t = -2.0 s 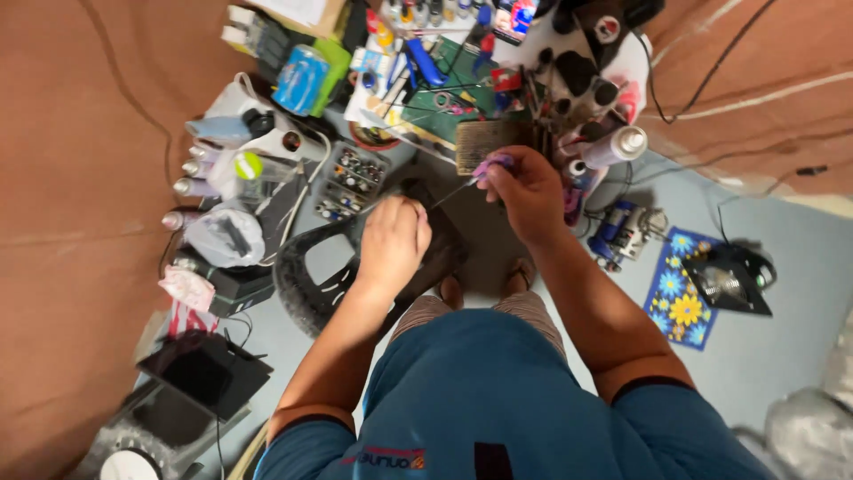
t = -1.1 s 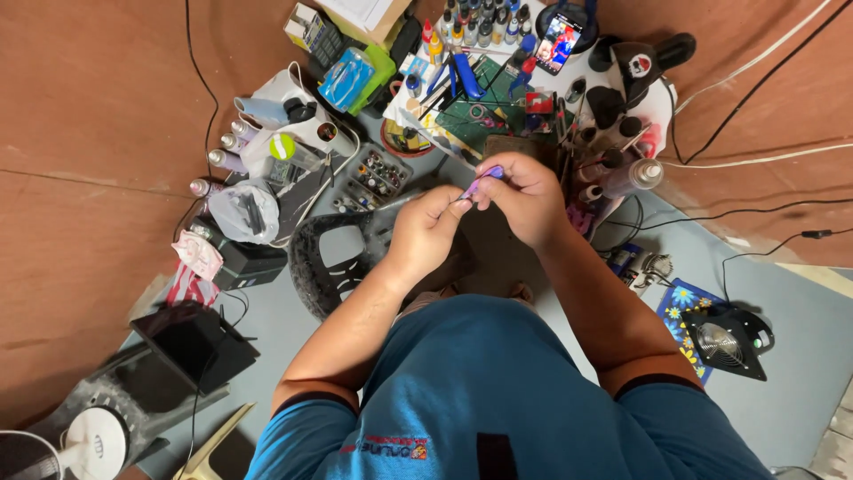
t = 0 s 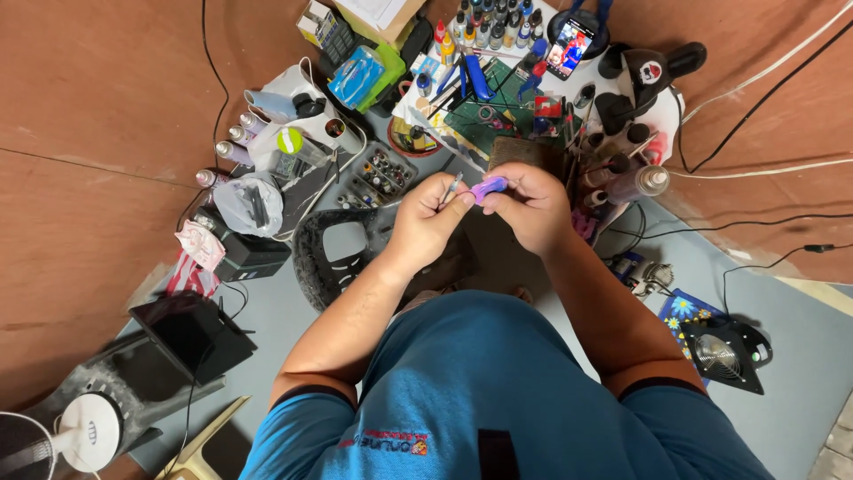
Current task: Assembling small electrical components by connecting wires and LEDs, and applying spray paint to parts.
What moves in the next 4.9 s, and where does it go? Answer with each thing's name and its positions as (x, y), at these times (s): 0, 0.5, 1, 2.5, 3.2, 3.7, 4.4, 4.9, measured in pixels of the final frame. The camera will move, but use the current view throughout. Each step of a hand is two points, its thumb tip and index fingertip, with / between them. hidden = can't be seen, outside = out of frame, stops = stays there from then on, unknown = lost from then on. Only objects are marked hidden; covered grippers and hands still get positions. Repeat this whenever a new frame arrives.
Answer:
small red and blue figure part: (490, 185) (487, 192) (485, 192) (488, 190) (483, 190) (467, 167) (470, 172) (499, 172)
purple masking wrap: (482, 191) (477, 194) (477, 197) (479, 195) (475, 194) (477, 172) (472, 182) (504, 184)
thin holder stick with metal clip: (452, 189) (448, 193) (450, 194) (445, 196) (440, 197) (419, 190) (422, 199) (449, 201)
left hand: (469, 195)/(469, 198) (461, 196)/(462, 204) (463, 199)/(467, 204) (470, 201)/(472, 204) (463, 199)/(463, 201) (445, 185)/(444, 184) (451, 190)/(450, 186) (478, 190)/(475, 186)
right hand: (485, 197)/(486, 177) (496, 196)/(488, 180) (488, 200)/(489, 181) (480, 201)/(483, 205) (493, 191)/(492, 191) (506, 162)/(504, 159) (523, 171)/(522, 162) (520, 173)/(515, 167)

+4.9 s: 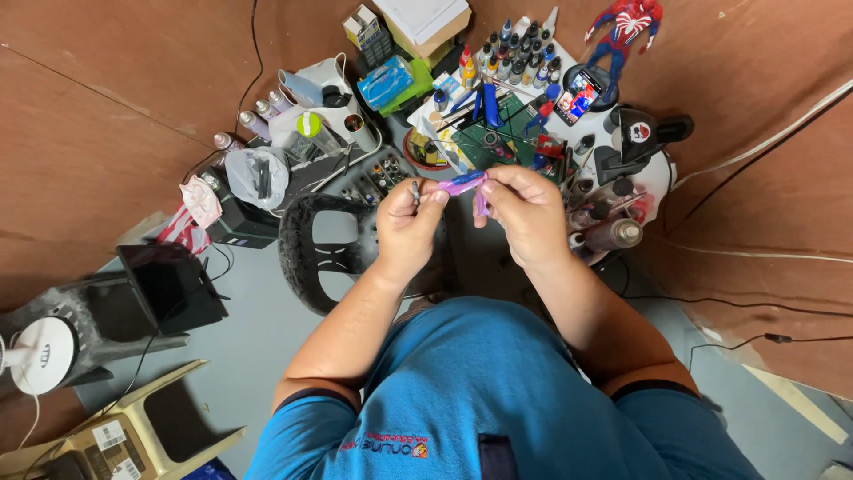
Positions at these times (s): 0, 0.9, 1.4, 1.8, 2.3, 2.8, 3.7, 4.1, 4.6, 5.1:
small red and blue figure part: (465, 179) (465, 209) (461, 220) (454, 211) (445, 206) (427, 210) (442, 236) (448, 233) (468, 224) (463, 198)
purple masking wrap: (468, 191) (468, 220) (469, 232) (475, 216) (488, 207) (498, 214) (492, 237) (467, 226) (477, 210) (475, 196)
thin holder stick with metal clip: (416, 195) (431, 190) (438, 202) (425, 197) (409, 200) (391, 208) (410, 241) (411, 238) (432, 204) (447, 208)
left hand: (444, 191)/(442, 187) (458, 216)/(454, 193) (465, 232)/(461, 213) (456, 217)/(455, 199) (442, 210)/(440, 194) (426, 213)/(423, 200) (443, 235)/(446, 227) (447, 234)/(450, 226) (461, 212)/(453, 210) (468, 207)/(472, 220)
right hand: (483, 184)/(480, 178) (477, 203)/(473, 208) (473, 217)/(465, 223) (485, 206)/(478, 209) (502, 201)/(500, 200) (518, 200)/(517, 205) (500, 215)/(485, 225) (481, 222)/(477, 227) (493, 203)/(488, 214) (491, 196)/(486, 205)

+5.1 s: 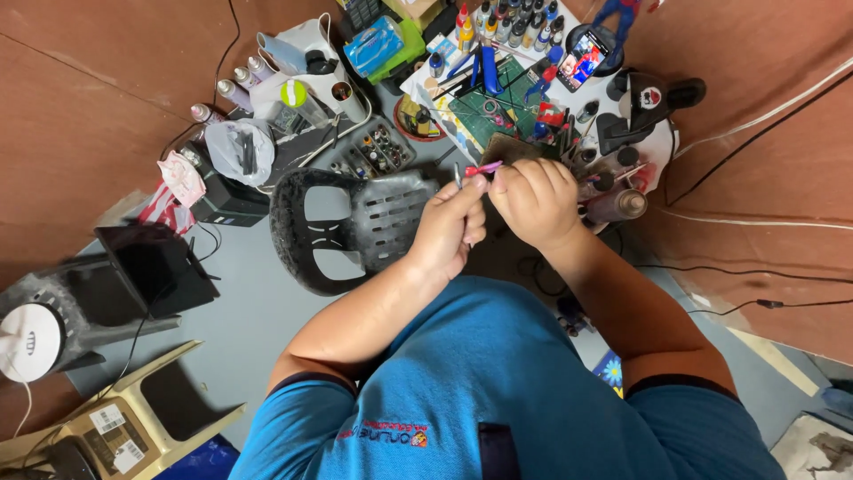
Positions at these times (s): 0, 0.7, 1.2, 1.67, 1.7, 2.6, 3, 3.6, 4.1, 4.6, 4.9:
small red and blue figure part: (477, 169) (480, 168) (482, 171) (483, 169) (482, 169) (478, 195) (489, 192) (477, 169) (444, 211) (492, 219) (523, 233)
purple masking wrap: (492, 167) (497, 184) (506, 178) (505, 191) (505, 191) (501, 197) (515, 187) (521, 185) (529, 256) (569, 296) (594, 320)
thin holder stick with metal clip: (458, 180) (456, 176) (457, 177) (464, 171) (464, 170) (458, 174) (470, 195) (448, 183) (421, 203) (469, 208) (502, 226)
left hand: (481, 179)/(485, 192) (482, 181)/(482, 180) (479, 184)/(482, 182) (481, 181)/(483, 185) (478, 178)/(478, 188) (482, 184)/(482, 187) (493, 191)/(488, 193) (473, 171)/(469, 172) (443, 213)/(441, 205) (487, 216)/(491, 210) (523, 238)/(526, 221)
right hand: (508, 167)/(503, 177) (504, 181)/(499, 182) (519, 178)/(521, 168) (508, 188)/(506, 189) (506, 189)/(505, 192) (510, 191)/(509, 198) (527, 187)/(527, 181) (537, 194)/(537, 184) (534, 253)/(534, 244) (548, 300)/(528, 300) (594, 315)/(596, 315)

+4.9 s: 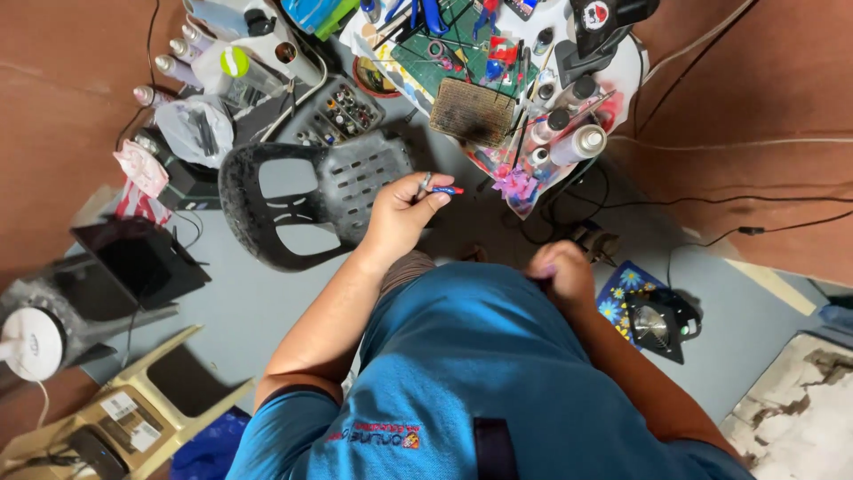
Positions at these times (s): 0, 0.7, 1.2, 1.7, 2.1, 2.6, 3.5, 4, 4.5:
small red and blue figure part: (448, 191) (462, 209) (417, 233) (408, 237) (423, 231) (440, 220) (494, 201) (415, 213) (399, 185)
purple masking wrap: (546, 272) (561, 224) (531, 188) (522, 175) (523, 175) hidden hidden hidden hidden
thin holder stick with metal clip: (424, 187) (438, 209) (398, 236) (393, 243) (401, 237) (416, 222) (390, 181) (353, 173) hidden
left hand: (449, 196)/(449, 177) (463, 215)/(460, 207) (420, 238)/(417, 229) (410, 239)/(410, 227) (425, 236)/(420, 224) (441, 225)/(435, 215) (404, 183)/(403, 181) (350, 163)/(326, 136) (342, 199)/(348, 196)
right hand: (546, 267)/(548, 266) (562, 224)/(553, 220) (533, 187)/(532, 186) (531, 173)/(529, 167) (535, 170)/(534, 166) (505, 172)/(500, 166) (495, 204)/(485, 196) (419, 220)/(410, 211) (399, 193)/(395, 185)

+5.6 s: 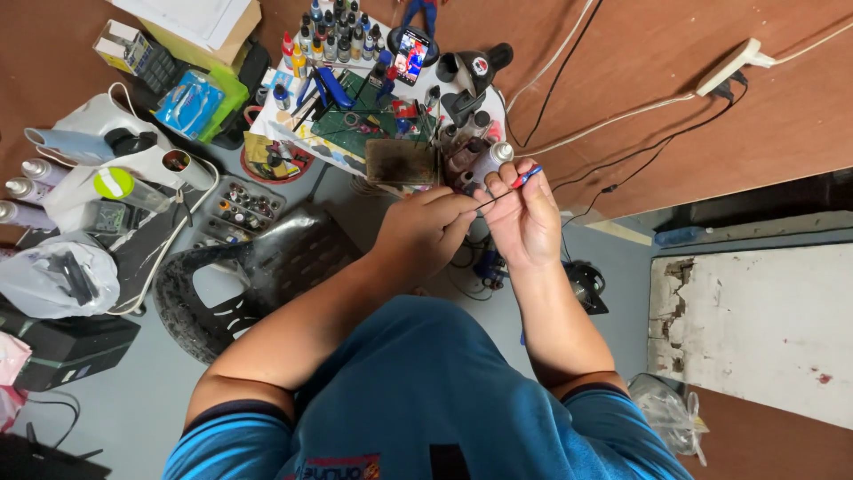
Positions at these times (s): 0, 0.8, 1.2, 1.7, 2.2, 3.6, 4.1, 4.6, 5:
small red and blue figure part: (526, 176) (520, 183) (513, 183) (517, 191) hidden hidden (630, 324) (668, 414) (690, 457)
thin holder stick with metal clip: (490, 200) (486, 198) (477, 198) (462, 219) hidden hidden (597, 335) (632, 424) (644, 467)
lavender spray can: (492, 160) (492, 160) (492, 160) (492, 160) (492, 160) outside outside outside outside
left hand: (473, 204)/(476, 212) (466, 208)/(470, 211) (465, 203)/(472, 201) (437, 231)/(441, 227) (393, 240)/(398, 236) (532, 247)/(534, 244) (572, 341)/(576, 345) (599, 435)/(602, 442) (630, 469)/(626, 477)
right hand: (535, 178)/(521, 170) (522, 185)/(516, 178) (507, 189)/(506, 178) (484, 199)/(491, 207) (497, 186)/(513, 176) outside outside outside outside

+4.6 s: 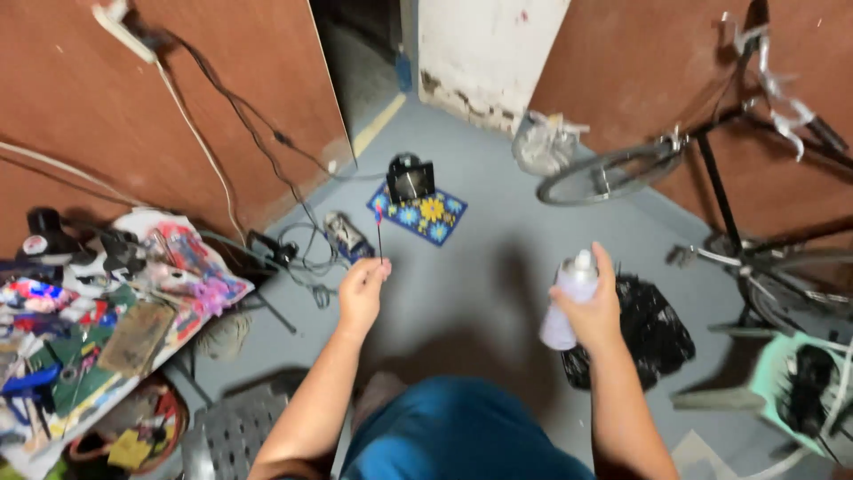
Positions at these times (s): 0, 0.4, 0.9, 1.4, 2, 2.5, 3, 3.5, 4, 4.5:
small red and blue figure part: (378, 211) (425, 204) (480, 98) (480, 76) (488, 75) (492, 76) (493, 78) (491, 70) (483, 62) (480, 59)
thin holder stick with metal clip: (380, 243) (425, 245) (469, 141) (471, 120) (477, 121) (479, 122) (482, 122) (483, 116) (478, 109) (475, 106)
lavender spray can: (569, 301) (589, 308) (612, 196) (550, 172) (543, 163) (555, 161) (552, 162) (543, 176) (532, 181) (525, 181)
left hand: (383, 275)/(388, 275) (424, 257)/(430, 263) (459, 178)/(466, 179) (463, 157)/(469, 157) (470, 155)/(474, 154) (470, 157)/(478, 156) (473, 157)/(481, 158) (475, 153)/(482, 153) (475, 148)/(479, 148) (472, 145)/(475, 147)
right hand: (571, 297)/(596, 262) (585, 278)/(627, 242) (586, 191)/(666, 143) (532, 163)/(575, 120) (524, 149)/(566, 106) (535, 151)/(578, 99) (531, 154)/(569, 106) (524, 166)/(561, 117) (515, 170)/(545, 123) (508, 178)/(536, 130)

